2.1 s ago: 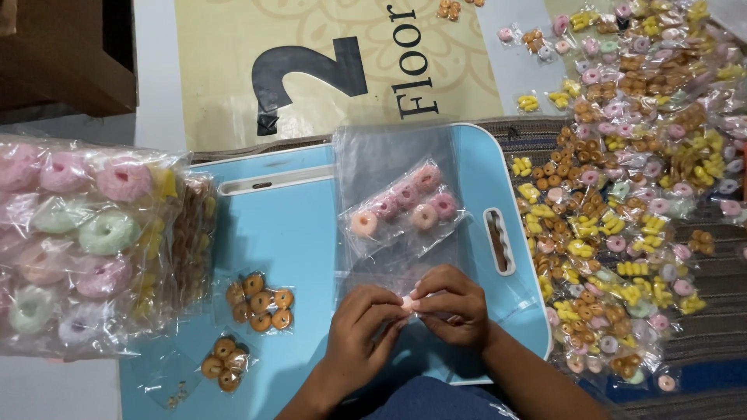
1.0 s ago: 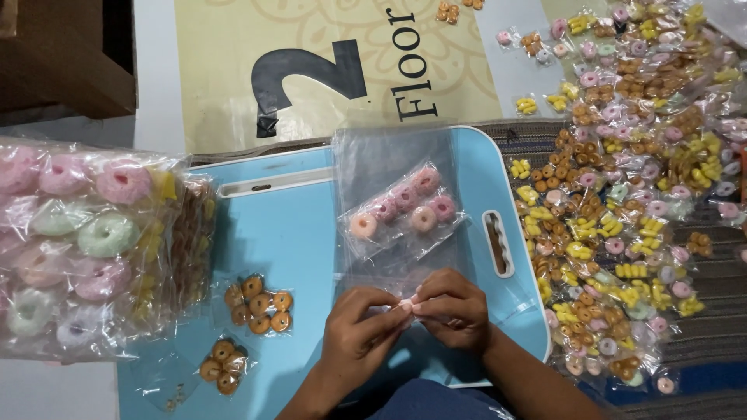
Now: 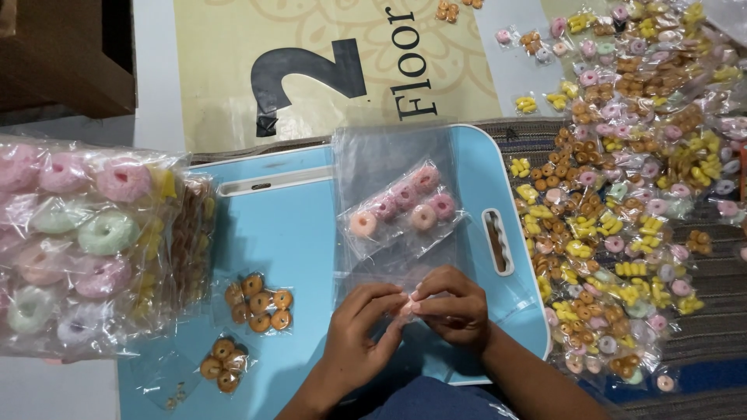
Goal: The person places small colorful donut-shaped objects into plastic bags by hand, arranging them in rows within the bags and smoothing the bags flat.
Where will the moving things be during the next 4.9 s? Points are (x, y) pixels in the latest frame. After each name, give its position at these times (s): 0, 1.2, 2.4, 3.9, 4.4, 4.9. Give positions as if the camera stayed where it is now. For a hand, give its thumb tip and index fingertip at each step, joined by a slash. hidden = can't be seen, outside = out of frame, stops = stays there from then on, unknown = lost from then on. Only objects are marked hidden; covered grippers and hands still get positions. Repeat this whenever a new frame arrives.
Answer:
wrapped peach donut: (410, 306) (414, 284) (463, 263) (603, 226) (567, 229) (517, 228)
left hand: (402, 323)/(404, 298) (403, 314)/(390, 268) (438, 353)/(447, 330) stops
right hand: (414, 313)/(412, 309) (426, 293)/(429, 284) (468, 286)/(461, 273) (549, 293)/(590, 244) (504, 289)/(546, 245) (480, 288)/(506, 242)

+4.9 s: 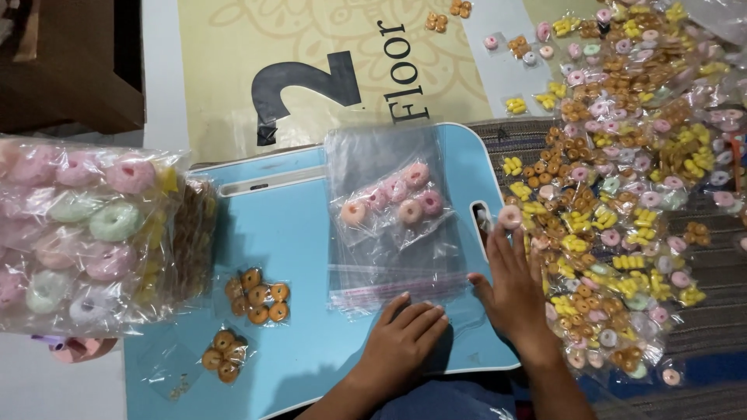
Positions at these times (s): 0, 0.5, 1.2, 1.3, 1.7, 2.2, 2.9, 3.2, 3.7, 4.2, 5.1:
wrapped peach donut: (510, 217) (506, 218) (461, 297) (450, 282) (432, 255) (434, 270) (404, 224) (416, 219) (419, 218) stops
left hand: (436, 339)/(445, 316) (436, 340)/(445, 316) (442, 339)/(452, 315) (444, 340)/(454, 315) (461, 362)/(467, 326) (382, 217)/(373, 186) (369, 216)/(375, 193) (368, 219)/(377, 194) (361, 230)/(377, 196) (361, 233)/(375, 192) (384, 237)/(397, 212)
right hand: (477, 276)/(500, 231) (475, 274)/(495, 230) (489, 322)/(479, 298) (482, 322)/(473, 289) (469, 288)/(453, 265) (453, 290)/(450, 274) (428, 260)/(417, 238) (442, 257)/(435, 235) (401, 275)/(403, 234) (389, 285)/(384, 249) (390, 287)/(389, 244)

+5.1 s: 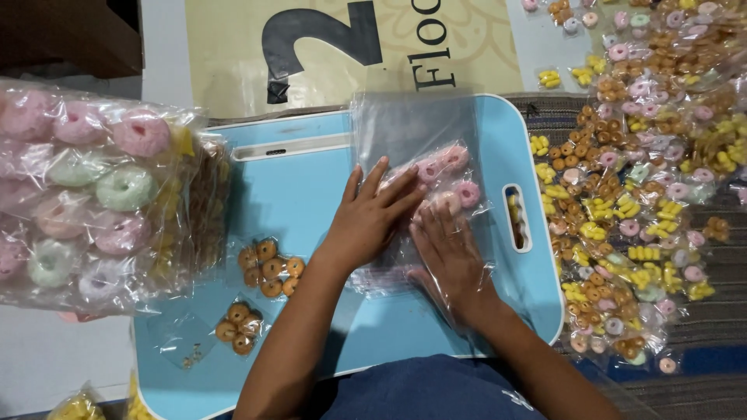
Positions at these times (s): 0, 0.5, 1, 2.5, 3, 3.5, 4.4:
left hand: (404, 218)/(421, 193) (399, 224)/(421, 194) (413, 222)/(425, 192) (407, 222)/(431, 207) stops
right hand: (407, 270)/(411, 226) (411, 280)/(415, 235) (408, 277)/(413, 233) (539, 255)/(557, 237) (538, 254)/(541, 240) (534, 254)/(539, 238) (533, 260)/(542, 243)

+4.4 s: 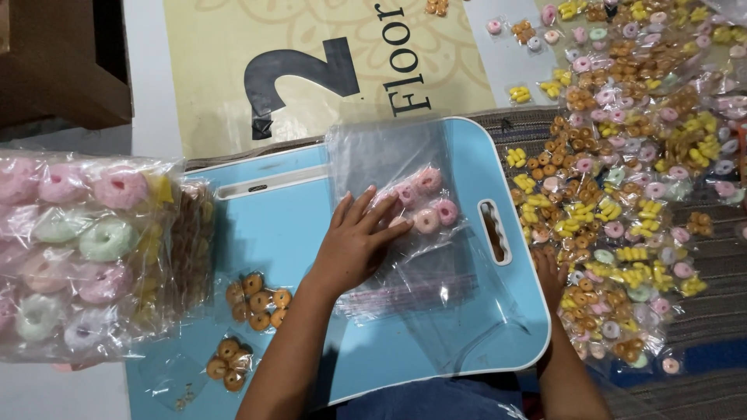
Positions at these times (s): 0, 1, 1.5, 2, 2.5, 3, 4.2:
small packet of brown rings: hidden hidden (595, 257) (586, 234) (433, 298) (439, 310) (577, 224)
left hand: (389, 243)/(410, 223) (390, 242)/(406, 223) (404, 257)/(421, 232) (460, 337)/(461, 286) (421, 310)/(417, 299) (431, 315)/(432, 307) (427, 313)/(393, 258)
right hand: (521, 265)/(528, 247) (549, 269)/(562, 261) (607, 255)/(609, 250) (571, 233)/(595, 208) (436, 323)/(435, 265) (432, 327)/(425, 296) (594, 218)/(585, 207)

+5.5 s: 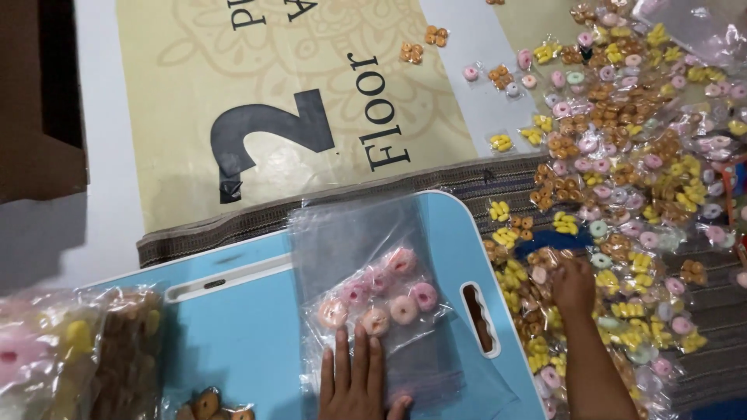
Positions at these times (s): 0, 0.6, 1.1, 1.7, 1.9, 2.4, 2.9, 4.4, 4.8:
wrapped pink donut: (553, 262) (570, 281) (379, 409) outside outside outside outside outside outside
left hand: (410, 394)/(374, 342) (400, 386)/(365, 333) outside outside outside outside outside outside outside
right hand: (561, 270)/(558, 264) (564, 281)/(580, 265) outside/(376, 378) outside outside outside outside outside outside

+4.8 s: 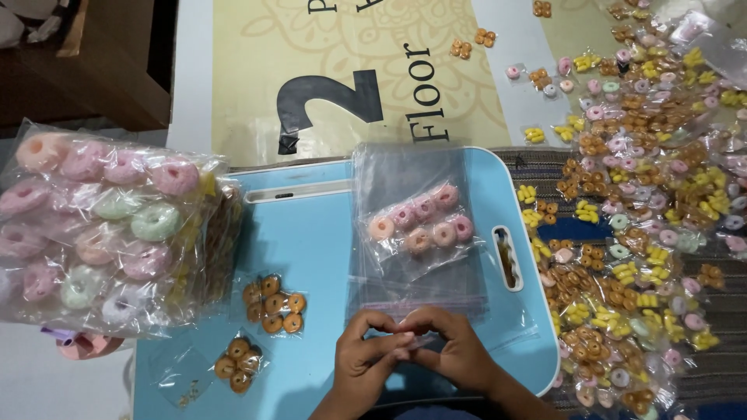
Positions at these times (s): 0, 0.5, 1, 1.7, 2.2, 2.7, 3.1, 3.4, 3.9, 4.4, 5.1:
wrapped pink donut: (411, 342) (410, 339) (440, 312) (411, 320) (410, 333) (414, 331) (412, 328) (411, 326) (446, 311) (500, 274) (465, 258)
left hand: (408, 351)/(413, 338) (400, 342)/(411, 330) (421, 349)/(410, 306) (405, 343)/(405, 333) (395, 344)/(395, 335) (395, 341)/(386, 338) (392, 341)/(389, 335) (404, 346)/(408, 324) (404, 344)/(407, 332) (439, 360)/(444, 340) (437, 358)/(441, 335)
right hand: (404, 359)/(402, 331) (411, 366)/(406, 324) (451, 309)/(449, 304) (429, 335)/(423, 331) (411, 356)/(415, 289) (406, 344)/(406, 336) (410, 341)/(407, 332) (416, 349)/(409, 317) (436, 327)/(437, 302) (485, 293)/(503, 273) (464, 282)/(479, 240)

